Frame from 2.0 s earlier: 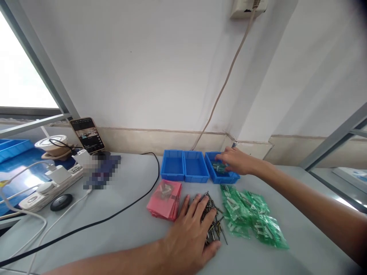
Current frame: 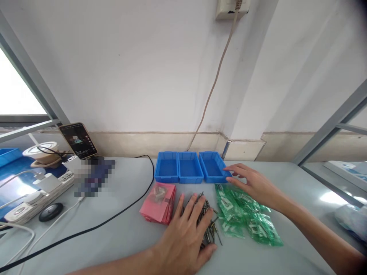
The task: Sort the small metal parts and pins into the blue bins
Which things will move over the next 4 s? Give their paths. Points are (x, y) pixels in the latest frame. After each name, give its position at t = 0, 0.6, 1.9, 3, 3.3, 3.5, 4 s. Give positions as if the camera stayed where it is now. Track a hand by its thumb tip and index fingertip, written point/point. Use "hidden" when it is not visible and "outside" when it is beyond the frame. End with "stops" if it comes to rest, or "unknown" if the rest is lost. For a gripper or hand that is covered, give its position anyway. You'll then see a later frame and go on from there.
left hand: (213, 248)/(215, 211) (178, 178)/(177, 166) (178, 182)/(181, 171) (175, 180)/(177, 172) (163, 180)/(165, 171) (163, 200)/(166, 187) (175, 233)/(179, 195)
right hand: (227, 177)/(222, 171) (215, 180)/(209, 173) (199, 164)/(199, 158) (194, 190)/(192, 194) (191, 179)/(190, 187) (190, 179)/(189, 185) unknown

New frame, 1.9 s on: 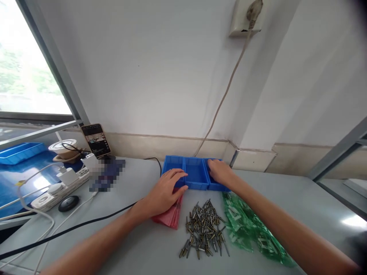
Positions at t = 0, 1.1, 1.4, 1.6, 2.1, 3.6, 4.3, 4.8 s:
left hand: (186, 186)/(189, 176) (184, 184)/(185, 176) (173, 183)/(174, 175) (172, 203)/(175, 190) (182, 237)/(187, 199) (180, 220)/(182, 189) (171, 188)/(176, 181) (171, 187)/(176, 181)
right hand: (206, 170)/(207, 164) (202, 196)/(200, 200) (200, 185)/(198, 192) (199, 185)/(197, 191) unknown

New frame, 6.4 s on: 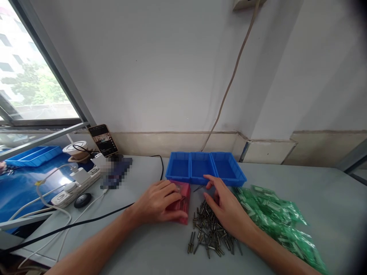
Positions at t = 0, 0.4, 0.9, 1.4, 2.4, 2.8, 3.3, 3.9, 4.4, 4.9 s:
pink bag of small metal parts: (178, 200) (179, 199) (179, 199) (179, 199) (182, 197) (184, 201) (182, 204) (198, 187) (191, 199) (191, 205)
left hand: (188, 217)/(182, 199) (184, 205)/(179, 201) (185, 205)/(179, 202) (184, 203)/(180, 202) (186, 214)/(183, 208) (188, 226)/(185, 216) (179, 232)/(181, 195) (179, 198)/(191, 191) (180, 201)/(186, 198) (181, 199)/(183, 201)
right hand: (208, 192)/(203, 177) (208, 192)/(203, 177) (208, 193)/(203, 178) (208, 193)/(203, 178) (201, 219)/(189, 215) (199, 224)/(186, 218) (203, 217)/(189, 211) (218, 199)/(204, 192) (212, 204)/(200, 197) (210, 207)/(204, 210)

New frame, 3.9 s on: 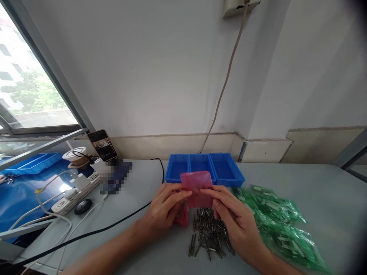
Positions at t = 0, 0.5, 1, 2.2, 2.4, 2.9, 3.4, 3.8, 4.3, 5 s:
pink bag of small metal parts: (197, 189) (191, 201) (190, 207) (200, 198) (198, 201) (194, 209) (201, 203) (205, 208) (198, 195) (189, 193)
left hand: (179, 200)/(190, 193) (179, 203)/(185, 200) (180, 202)/(182, 204) (179, 203)/(191, 196) (178, 204)/(191, 199) (175, 202)/(180, 200) (185, 213)/(186, 211) (189, 224)/(193, 212) (177, 204)/(189, 196) (176, 195)/(180, 194)
right hand: (217, 200)/(202, 193) (210, 205)/(199, 198) (209, 208)/(202, 212) (211, 198)/(206, 198) (210, 200)/(204, 201) (212, 205)/(198, 205) (207, 200)/(203, 205) (209, 192)/(207, 190) (216, 195)/(204, 202) (210, 206)/(196, 207)

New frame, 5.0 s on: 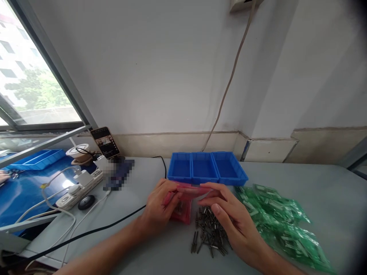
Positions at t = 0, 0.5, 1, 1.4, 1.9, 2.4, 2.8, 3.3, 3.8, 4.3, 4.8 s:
pink bag of small metal parts: (192, 191) (196, 196) (199, 197) (200, 195) (196, 195) (196, 198) (198, 202) (202, 189) (204, 189) (204, 199) (193, 192)
left hand: (179, 193)/(182, 192) (178, 194)/(190, 188) (182, 196)/(183, 188) (181, 197)/(193, 192) (181, 196)/(185, 197) (181, 195)/(184, 198) (181, 196)/(187, 196) (185, 202)/(193, 196) (185, 202)/(194, 198) (185, 207)/(197, 200) (182, 188)/(183, 190)
right hand: (214, 204)/(199, 205) (214, 201)/(202, 193) (210, 195)/(210, 198) (213, 194)/(208, 194) (209, 198)/(204, 199) (210, 196)/(211, 198) (210, 195)/(207, 195) (221, 188)/(210, 192) (209, 194)/(208, 193) (210, 192)/(212, 184) (213, 196)/(205, 198)

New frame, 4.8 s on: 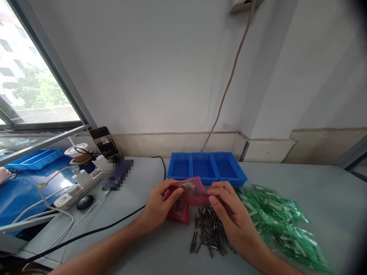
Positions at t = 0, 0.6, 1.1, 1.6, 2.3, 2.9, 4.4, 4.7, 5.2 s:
pink bag of small metal parts: (193, 192) (192, 198) (189, 188) (189, 187) (178, 173) (176, 162) (179, 167) stops
left hand: (181, 188)/(183, 190) (181, 188)/(183, 186) (180, 189)/(185, 180) (180, 188)/(184, 178) (170, 178)/(173, 167) (173, 159)/(174, 154) (174, 165)/(177, 161) (176, 167)/(179, 165) (177, 169)/(179, 174)
right hand: (213, 196)/(205, 198) (207, 203)/(196, 201) (207, 204)/(195, 191) (207, 205)/(195, 191) (207, 206)/(195, 194) (207, 204)/(196, 196) (205, 207)/(195, 199) stops

